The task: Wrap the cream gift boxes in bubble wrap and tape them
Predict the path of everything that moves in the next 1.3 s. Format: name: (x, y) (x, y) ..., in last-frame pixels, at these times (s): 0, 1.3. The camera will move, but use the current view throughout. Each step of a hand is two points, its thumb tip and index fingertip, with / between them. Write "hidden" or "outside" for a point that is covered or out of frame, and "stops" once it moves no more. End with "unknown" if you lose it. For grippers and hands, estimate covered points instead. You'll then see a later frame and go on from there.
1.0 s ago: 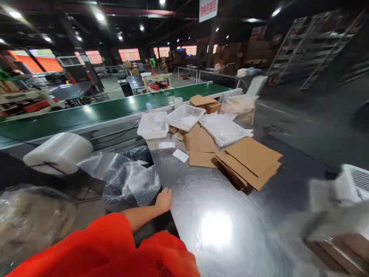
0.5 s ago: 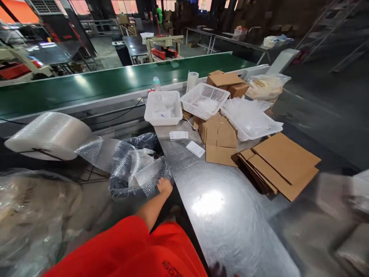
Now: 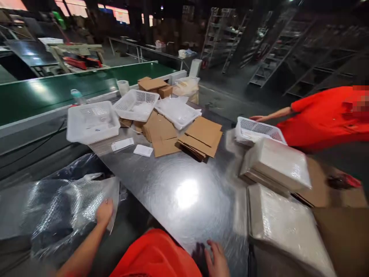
right hand: (205, 245)/(205, 243) (231, 202)/(233, 207)

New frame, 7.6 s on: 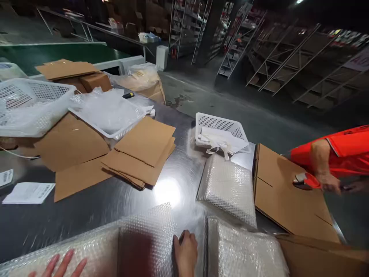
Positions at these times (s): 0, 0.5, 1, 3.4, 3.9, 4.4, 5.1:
bubble wrap strip with roll: (144, 242) (145, 247) (144, 270) outside outside hidden outside
right hand: (179, 237)/(181, 237) (175, 239)/(175, 247) (171, 242)/(170, 247) unknown

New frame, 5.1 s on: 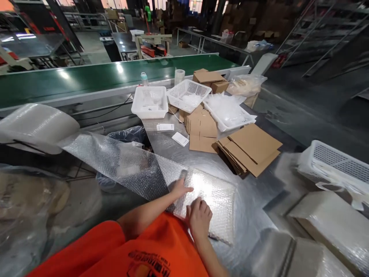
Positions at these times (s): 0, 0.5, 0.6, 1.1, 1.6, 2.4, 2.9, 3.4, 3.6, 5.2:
bubble wrap strip with roll: (135, 168) (135, 167) (135, 165) (137, 168) (141, 169) (146, 170) (142, 170) (144, 173) (144, 172) (129, 164)
cream gift box: (208, 202) (208, 203) (206, 201) (205, 203) (207, 206) (235, 212) (247, 222) (253, 218) (245, 218) (204, 202)
left hand: (194, 190)/(189, 179) (212, 200)/(219, 191) (210, 202)/(218, 191) (214, 203)/(218, 190) (210, 208)/(205, 181) (238, 221)/(228, 192) (234, 218)/(226, 192) (240, 219)/(231, 194) (229, 213)/(222, 192) unknown
right hand: (192, 204)/(198, 198) (193, 211)/(191, 202) (213, 203)/(208, 195) (228, 196)/(232, 188) (227, 206)/(224, 203) unknown

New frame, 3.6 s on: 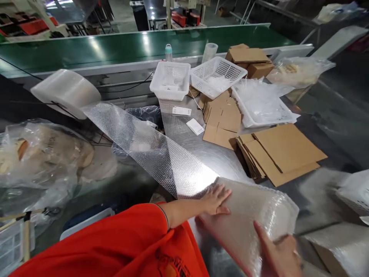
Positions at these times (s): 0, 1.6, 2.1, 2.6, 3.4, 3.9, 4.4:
bubble wrap strip with roll: (153, 152) (140, 142) (147, 146) (146, 144) (139, 140) (142, 145) (141, 140)
cream gift box: (248, 223) (207, 195) (234, 214) (226, 209) (227, 207) stops
black utility knife: hidden hidden hidden hidden hidden outside (195, 240)
right hand: (253, 219)/(273, 230) (222, 196)/(222, 200) (252, 220)/(253, 225) (247, 214)/(245, 219) (204, 198)/(210, 190) outside (186, 232)/(197, 222)

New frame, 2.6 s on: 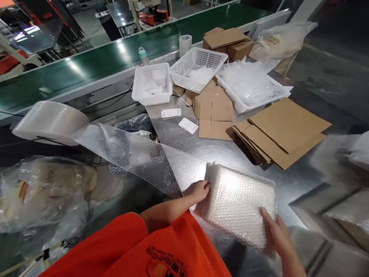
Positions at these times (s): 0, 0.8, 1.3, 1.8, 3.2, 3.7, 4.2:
bubble wrap strip with roll: (141, 158) (132, 162) (142, 175) (130, 158) (113, 143) (115, 157) (119, 145)
black utility knife: hidden hidden outside (212, 249) hidden outside hidden
left hand: (208, 186)/(210, 184) (188, 188)/(188, 168) (184, 182)/(188, 168) (184, 180)/(192, 161) (181, 179)/(189, 160) (178, 170)/(184, 155) (166, 147)/(165, 148)
right hand: (261, 206)/(261, 211) (212, 201)/(217, 190) outside (201, 242)/(211, 227) unknown

